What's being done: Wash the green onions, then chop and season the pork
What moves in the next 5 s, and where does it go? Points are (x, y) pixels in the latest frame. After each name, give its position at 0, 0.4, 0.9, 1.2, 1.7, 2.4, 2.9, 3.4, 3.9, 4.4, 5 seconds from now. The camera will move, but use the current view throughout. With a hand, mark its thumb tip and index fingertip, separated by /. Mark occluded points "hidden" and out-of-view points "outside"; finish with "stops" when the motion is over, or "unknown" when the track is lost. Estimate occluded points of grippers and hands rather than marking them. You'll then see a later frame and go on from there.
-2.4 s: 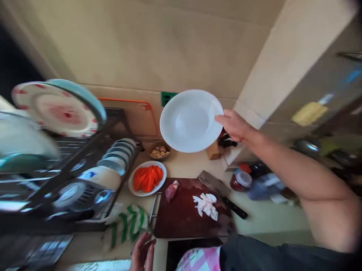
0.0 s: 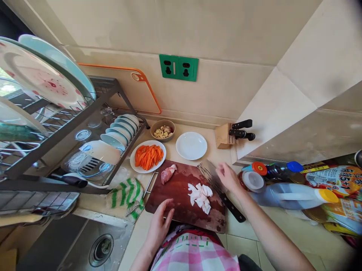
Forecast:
black-handled cleaver: (216, 185) (216, 182) (227, 207) (218, 205) (206, 206) (206, 160) (204, 156) (205, 157) (204, 158) (205, 158) (206, 164)
pile of white pork fat slices: (200, 196) (200, 196) (202, 197) (201, 197) (195, 196) (198, 149) (198, 147) (199, 145) (199, 146) (200, 145) (197, 148)
left hand: (171, 210)/(171, 201) (196, 210)/(190, 187) (202, 214)/(192, 185) (203, 214)/(194, 187) (198, 210)/(190, 186) (198, 157)/(196, 143) (197, 154)/(202, 142) (198, 150)/(201, 144) (199, 147)/(200, 147) (200, 146)/(202, 146) (192, 149)/(193, 147)
right hand: (217, 170)/(217, 167) (229, 204)/(223, 192) (245, 229)/(239, 226) (234, 226)/(227, 222) (222, 222)/(217, 221) (209, 163)/(210, 167) (203, 158)/(204, 162) (202, 161)/(204, 164) (203, 163)/(205, 166) (204, 165)/(206, 167) (208, 173)/(208, 171)

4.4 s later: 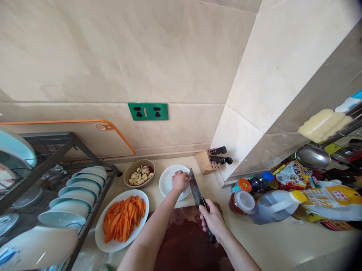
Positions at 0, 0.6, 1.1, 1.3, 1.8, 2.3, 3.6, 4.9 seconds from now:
black-handled cleaver: (196, 193) (200, 201) (213, 200) (221, 219) (223, 236) (225, 235) (218, 257) (206, 246)
piece of lean pink pork: (161, 235) (161, 235) (168, 206) (162, 224) (175, 232) (193, 255) (195, 245) (192, 247)
left hand: (187, 180)/(189, 178) (180, 187)/(181, 183) (168, 204)/(167, 198) (159, 229)/(152, 228) (173, 241)/(174, 236) (191, 268)/(190, 264) (190, 251)/(194, 244) (190, 252)/(193, 250)
right hand: (199, 205)/(200, 206) (205, 214)/(204, 209) (227, 219)/(221, 212) (243, 239)/(232, 227) (249, 262)/(238, 246) (242, 256)/(237, 249) outside (228, 269)/(223, 266)

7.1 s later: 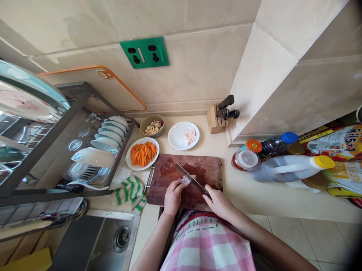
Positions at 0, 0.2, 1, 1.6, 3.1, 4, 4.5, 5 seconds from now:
black-handled cleaver: (193, 181) (197, 183) (197, 185) (189, 182) (216, 190) (209, 190) (202, 183) (202, 175)
piece of lean pink pork: (186, 181) (187, 180) (187, 180) (185, 182) (192, 179) stops
left hand: (182, 187)/(187, 185) (182, 187)/(187, 184) (183, 186)/(189, 183) (180, 187)/(186, 186) (191, 176)/(190, 177) (195, 183)/(197, 179) (195, 183)/(197, 180) (195, 184)/(197, 183)
right hand: (204, 195)/(204, 194) (211, 199)/(210, 200) (214, 200)/(214, 202) (205, 195)/(204, 195) (233, 213)/(231, 214) (228, 207)/(227, 210) (225, 197)/(225, 197) (215, 188)/(216, 187)

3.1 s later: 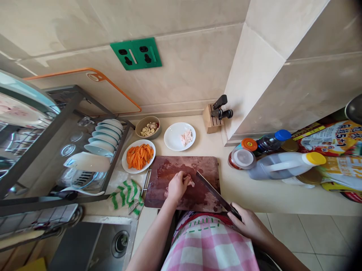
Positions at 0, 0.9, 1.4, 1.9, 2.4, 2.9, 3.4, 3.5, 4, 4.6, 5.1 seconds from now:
black-handled cleaver: (213, 190) (205, 190) (199, 184) (198, 176) (211, 184) (211, 186) (198, 194) (198, 194) (201, 192) (197, 187) (204, 184)
left hand: (188, 177)/(187, 178) (192, 184)/(194, 180) (192, 184)/(194, 181) (191, 186)/(194, 184) (190, 183)/(192, 185) (185, 181)/(184, 180) (188, 193)/(191, 194) (189, 194)/(191, 195) (193, 193)/(194, 189) (192, 191)/(194, 186) (191, 188)/(192, 180)
right hand: (230, 212)/(228, 213) (224, 207)/(224, 210) (222, 197)/(221, 196) (212, 188)/(212, 187) (227, 201)/(227, 202) (227, 205)/(227, 207) (223, 212)/(214, 206) (224, 212)/(215, 203) (228, 210)/(218, 199) (223, 199)/(213, 192) (222, 198)/(217, 192)

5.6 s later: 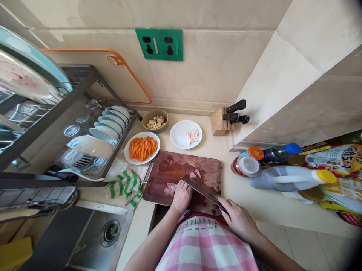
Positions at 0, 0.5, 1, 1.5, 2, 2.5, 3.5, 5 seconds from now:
black-handled cleaver: (203, 189) (201, 190) (202, 188) (206, 186) (203, 186) (203, 181) (196, 178) (204, 182)
left hand: (192, 187)/(194, 187) (192, 192)/(193, 192) (192, 189)/(193, 189) (192, 186)/(196, 181) (195, 186)/(197, 182) (193, 183)/(196, 177) (194, 183)/(195, 177) (187, 183)/(190, 180)
right hand: (225, 210)/(217, 201) (225, 209)/(217, 200) (225, 202)/(217, 193) (223, 202)/(217, 195) (227, 205)/(219, 196) (226, 199)/(219, 192) (215, 193)/(213, 192) (216, 198)/(215, 196)

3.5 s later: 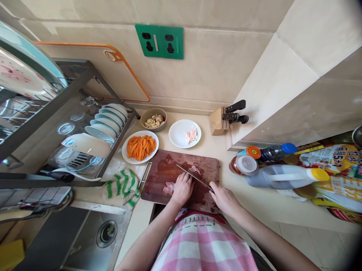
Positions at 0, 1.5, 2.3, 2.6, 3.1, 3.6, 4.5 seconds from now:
black-handled cleaver: (196, 177) (203, 181) (204, 186) (190, 181) (205, 190) (194, 185) (204, 191)
left hand: (193, 182)/(195, 176) (187, 182)/(189, 179) (189, 185)/(192, 181) (189, 184)/(192, 181) (188, 187)/(191, 184) (190, 187)/(191, 185) (189, 190)/(191, 186)
right hand: (214, 192)/(212, 190) (216, 197)/(214, 195) (220, 204)/(218, 202) (206, 197)/(205, 196) (224, 210)/(223, 209) (209, 201)/(209, 198) (223, 213)/(222, 212)

